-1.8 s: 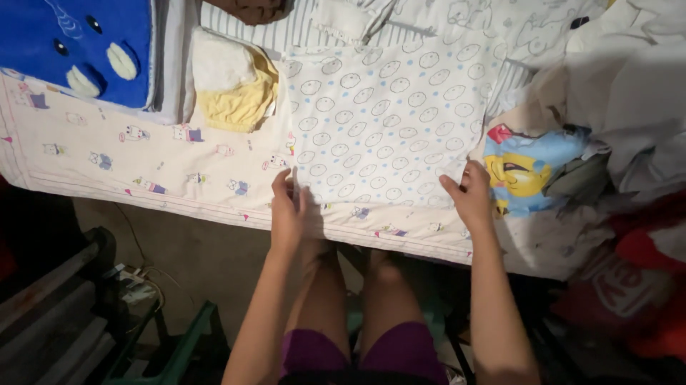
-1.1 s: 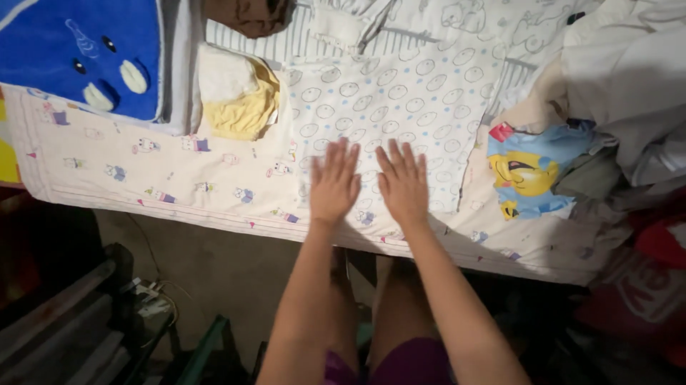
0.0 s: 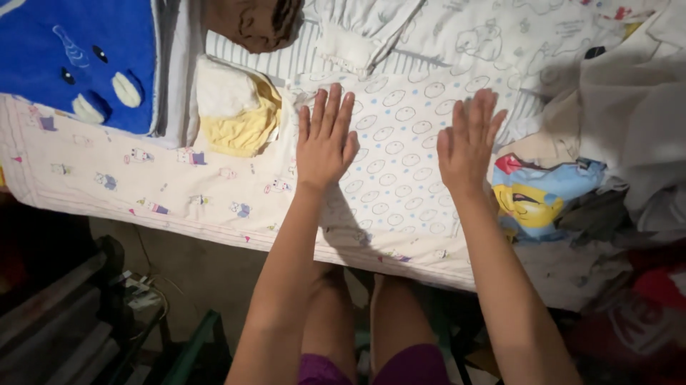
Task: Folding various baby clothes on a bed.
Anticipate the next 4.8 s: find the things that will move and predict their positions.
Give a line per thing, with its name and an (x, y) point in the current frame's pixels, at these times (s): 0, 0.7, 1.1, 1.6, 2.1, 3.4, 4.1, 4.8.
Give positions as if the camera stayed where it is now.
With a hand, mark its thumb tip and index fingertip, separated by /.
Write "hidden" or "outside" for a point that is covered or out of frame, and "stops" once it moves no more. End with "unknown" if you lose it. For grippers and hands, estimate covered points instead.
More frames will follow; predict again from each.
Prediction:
white baby cloth with round faces and blue dots: (394, 152) (394, 152) (394, 152) (394, 152) (394, 152) (393, 146) (385, 139) (390, 137)
left hand: (350, 133)/(347, 95) (369, 95)/(387, 70) (372, 93)/(374, 85) (231, 205)/(230, 204) (210, 293)/(205, 297) (316, 147)/(299, 149) (286, 121)/(292, 110) (311, 193)/(301, 181)
right hand: (441, 132)/(458, 102) (415, 143)/(424, 117) (412, 136)/(416, 113) (269, 205)/(259, 186) (208, 311)/(195, 295) (459, 153)/(467, 173) (483, 142)/(477, 133) (458, 189)/(465, 169)

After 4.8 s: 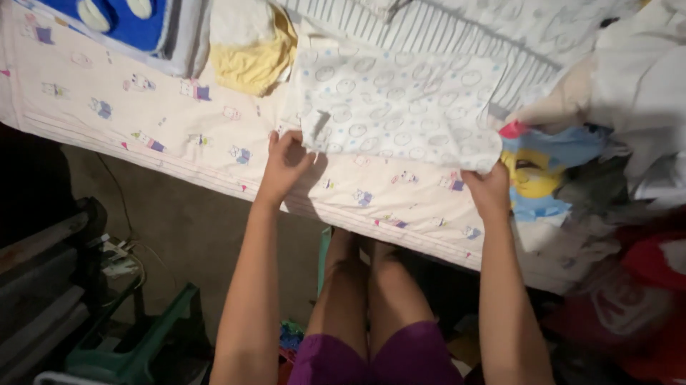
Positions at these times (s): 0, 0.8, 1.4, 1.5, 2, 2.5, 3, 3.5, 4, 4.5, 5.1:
white baby cloth with round faces and blue dots: (399, 107) (394, 113) (393, 128) (392, 127) (397, 115) (410, 101) (411, 96) (404, 100) (404, 100) (390, 103) (431, 99)
left hand: (313, 157)/(304, 143) (311, 184)/(305, 175) (307, 190)/(297, 177) (306, 188)/(298, 176) (312, 147)/(306, 147) (308, 84)/(308, 82) (309, 81)/(295, 46) (396, 127)/(387, 82) (330, 99)/(315, 68) (309, 132)/(295, 149) (452, 157)/(436, 144)
right hand: (462, 168)/(471, 147) (385, 187)/(361, 167) (464, 217)/(461, 206) (463, 217)/(464, 208) (492, 165)/(501, 154) (502, 92)/(514, 77) (506, 84)/(525, 72) (383, 115)/(393, 80) (472, 97)/(499, 62) (379, 111)/(396, 76) (462, 110)/(460, 90)

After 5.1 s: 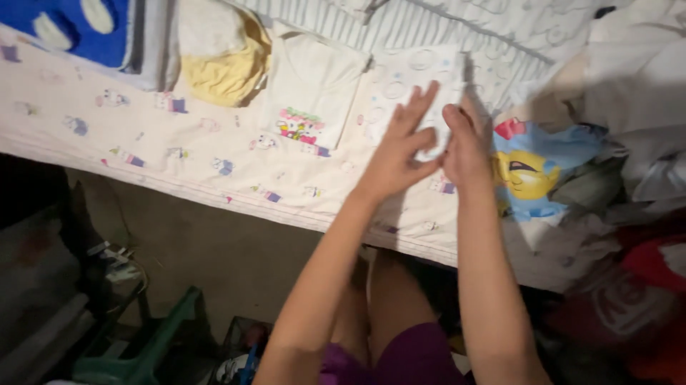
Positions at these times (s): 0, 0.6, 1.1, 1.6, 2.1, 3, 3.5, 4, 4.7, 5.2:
white baby cloth with round faces and blue dots: (418, 98) (446, 105) (442, 107) (451, 103) (443, 98) (443, 98) (450, 101) (367, 147) (106, 171) (50, 132)
left hand: (440, 161)/(422, 149) (435, 160)/(426, 104) (403, 156)/(390, 138) (405, 150)/(405, 135) (435, 107)/(428, 65) (428, 105)/(411, 60) (420, 101)/(407, 88) (332, 186)/(329, 151) (41, 173)/(43, 145) (54, 140)/outside
right hand: (450, 110)/(449, 88) (480, 105)/(493, 80) (478, 112)/(498, 86) (486, 106)/(512, 78) (433, 109)/(453, 68) (459, 105)/(485, 67) (455, 135)/(491, 101) (386, 164)/(379, 151) (127, 200)/(123, 156) (92, 178)/(66, 139)

